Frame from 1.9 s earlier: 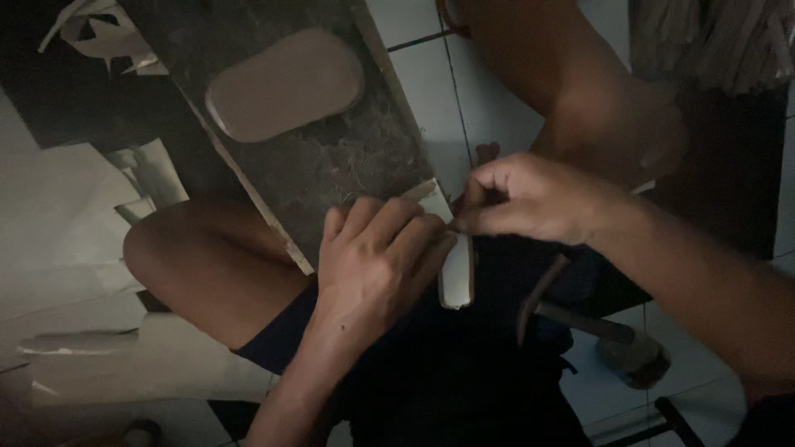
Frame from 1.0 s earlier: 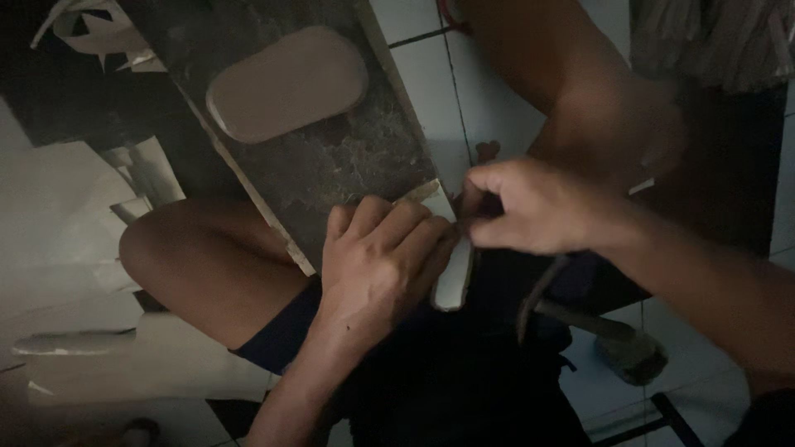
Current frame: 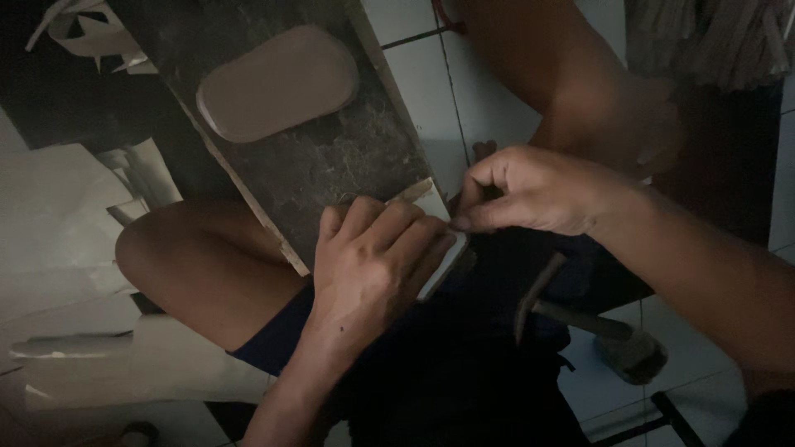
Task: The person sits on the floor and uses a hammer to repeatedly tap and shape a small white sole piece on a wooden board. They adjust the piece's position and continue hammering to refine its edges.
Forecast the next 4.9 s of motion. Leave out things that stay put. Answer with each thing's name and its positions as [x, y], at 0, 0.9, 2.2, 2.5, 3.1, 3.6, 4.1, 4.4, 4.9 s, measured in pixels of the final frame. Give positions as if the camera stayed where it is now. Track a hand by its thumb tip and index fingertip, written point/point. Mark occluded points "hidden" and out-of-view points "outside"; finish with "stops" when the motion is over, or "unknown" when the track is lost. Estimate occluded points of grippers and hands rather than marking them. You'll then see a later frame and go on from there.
metal hammer with dark handle: [563, 314] [563, 314] hidden hidden [561, 303] [581, 263] [493, 212] [508, 219] [523, 201]
white sole piece with folded brown edge: [439, 261] [439, 251] [437, 233] [439, 231] [447, 226] [438, 223] [442, 220] [441, 217] [436, 214]
left hand: [445, 238]/[435, 229] [430, 251]/[444, 232] [442, 249]/[415, 218] [434, 255]/[429, 221] [450, 253]/[439, 216] [437, 244]/[426, 212] [432, 239]/[435, 224] [433, 242]/[436, 221] [431, 249]/[443, 218]
right hand: [460, 226]/[466, 229] [467, 231]/[472, 212] [451, 214]/[454, 188] [454, 211]/[451, 188] [548, 294]/[561, 257] [549, 291]/[554, 276] [483, 231]/[483, 194] [488, 233]/[493, 198] [514, 223]/[523, 179]

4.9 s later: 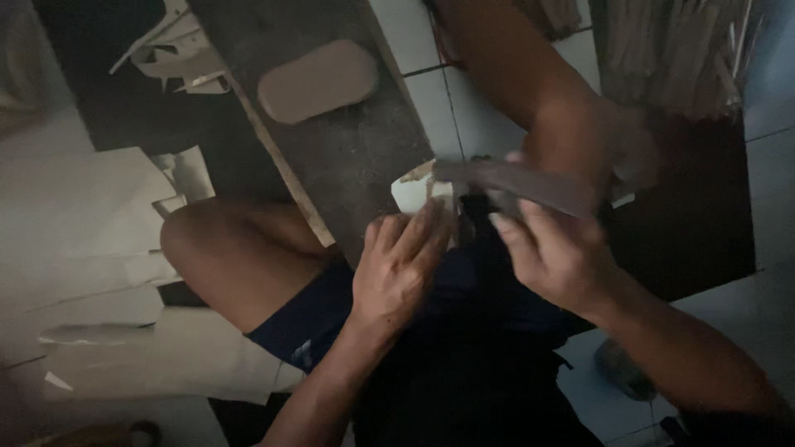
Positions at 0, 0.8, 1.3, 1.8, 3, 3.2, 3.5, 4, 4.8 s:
metal hammer with dark handle: [515, 199] [499, 204] [533, 206] [515, 226] [554, 209] [498, 222] [499, 219] [499, 218] [506, 222]
white sole piece with folded brown edge: [439, 216] [441, 218] [440, 216] [439, 222] [422, 214] [424, 212] [423, 212] [427, 210] [430, 213]
left hand: [432, 248]/[445, 219] [440, 249]/[447, 222] [438, 248]/[446, 212] [444, 251]/[449, 218] [421, 242]/[432, 208] [424, 244]/[440, 212] [429, 240]/[440, 210] [437, 235]/[436, 210] [443, 235]/[437, 202]
right hand: [507, 221]/[515, 182] [478, 219]/[492, 206] [504, 216]/[528, 170] [489, 234]/[496, 222] [517, 223]/[524, 195] [482, 242]/[487, 216] [482, 237]/[490, 207] [483, 235]/[490, 209] [490, 241]/[497, 209]

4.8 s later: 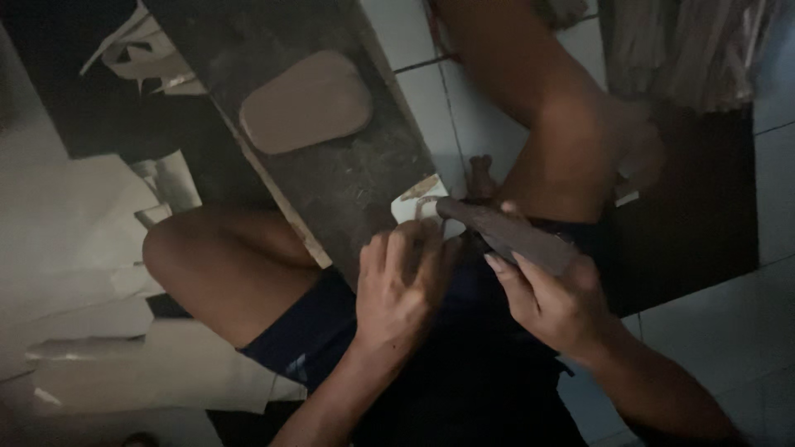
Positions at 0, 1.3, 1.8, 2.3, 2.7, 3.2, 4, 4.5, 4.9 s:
metal hammer with dark handle: [512, 240] hidden [544, 329] stops
white sole piece with folded brown edge: [431, 230] [445, 250] [449, 269] hidden hidden hidden hidden hidden hidden
left hand: [445, 252]/[438, 219] [435, 273]/[462, 224] [463, 287]/[480, 243] [268, 173]/[253, 127] [310, 182]/[318, 149] [317, 179]/[310, 137] [418, 242]/[415, 199] [422, 244]/[419, 200] [430, 255]/[425, 209]
right hand: [495, 259]/[502, 225] [546, 340]/[557, 298] [639, 293]/[632, 268] [625, 232]/[637, 215] [577, 74]/[582, 26] [356, 19]/outside outside [460, 234]/[446, 202] [456, 231]/[443, 208]

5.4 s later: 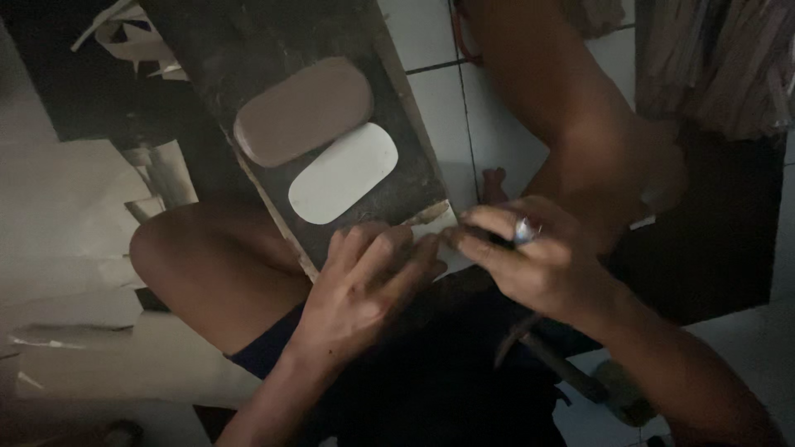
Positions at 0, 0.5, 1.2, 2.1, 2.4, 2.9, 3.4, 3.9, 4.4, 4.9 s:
white sole piece with brown backing: [440, 252] [471, 232] [474, 227] [475, 253] [472, 252] [476, 254] [477, 255] [477, 256] [480, 258] [474, 264]
left hand: [422, 276]/[436, 239] [440, 271]/[450, 246] [441, 268]/[450, 249] [440, 257]/[439, 239] [443, 247]/[435, 229] [442, 244]/[432, 233] [441, 241]/[428, 233] [441, 242]/[428, 233] stops
right hand: [466, 242]/[456, 236] [462, 218]/[466, 204] [467, 203]/[466, 211] [464, 243]/[468, 240] [465, 240]/[475, 239] [463, 236]/[470, 239] [461, 232]/[467, 235] [464, 229]/[467, 234] [468, 234]/[469, 233] [465, 239]/[474, 234]

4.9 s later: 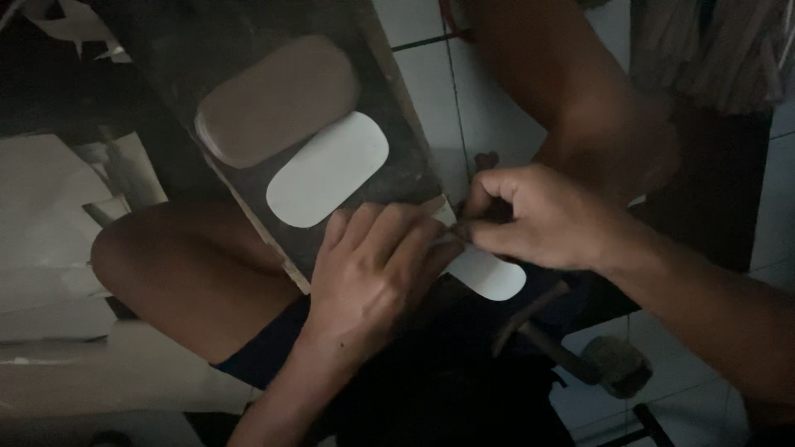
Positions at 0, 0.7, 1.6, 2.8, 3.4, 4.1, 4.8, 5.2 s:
white sole piece with brown backing: [481, 267] [479, 267] [475, 270] [463, 276] [451, 279] [447, 281] [439, 281] [439, 279]

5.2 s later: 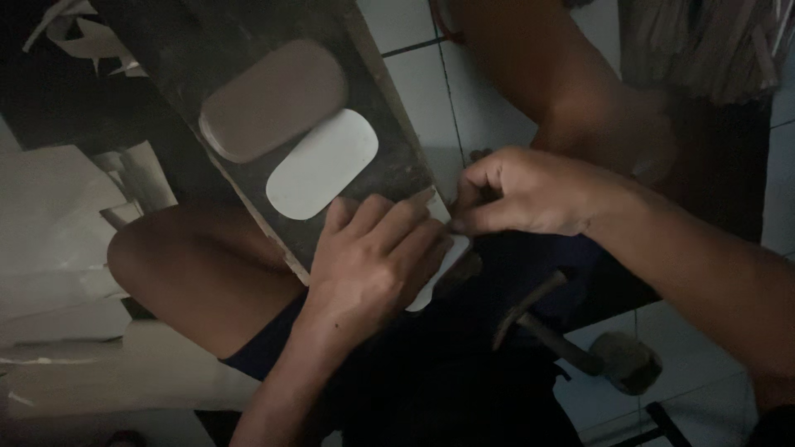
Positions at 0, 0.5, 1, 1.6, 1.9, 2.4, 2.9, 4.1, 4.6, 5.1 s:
metal hammer with dark handle: [547, 335] [547, 335] [547, 335] [547, 335] [547, 335] [547, 335] [547, 335] [533, 230] [502, 235] [533, 203]
white sole piece with brown backing: [431, 267] [434, 254] [440, 246] [442, 242] [436, 247] [438, 244] [444, 228] [443, 233] [434, 231] [433, 227]
left hand: [437, 246]/[433, 229] [438, 251]/[435, 232] [430, 256]/[444, 228] [432, 257]/[438, 238] [431, 259]/[432, 228] [423, 261]/[435, 230] [420, 263]/[433, 227] [428, 269]/[432, 244] [427, 271]/[431, 243] [426, 265]/[421, 255]
right hand: [462, 228]/[464, 226] [455, 222]/[467, 222] [455, 222]/[468, 220] [454, 205]/[458, 211] [438, 212]/[438, 213] [437, 198]/[438, 205] [438, 178]/[438, 188] [517, 241]/[519, 193] [485, 251]/[488, 198] [512, 232]/[507, 205]

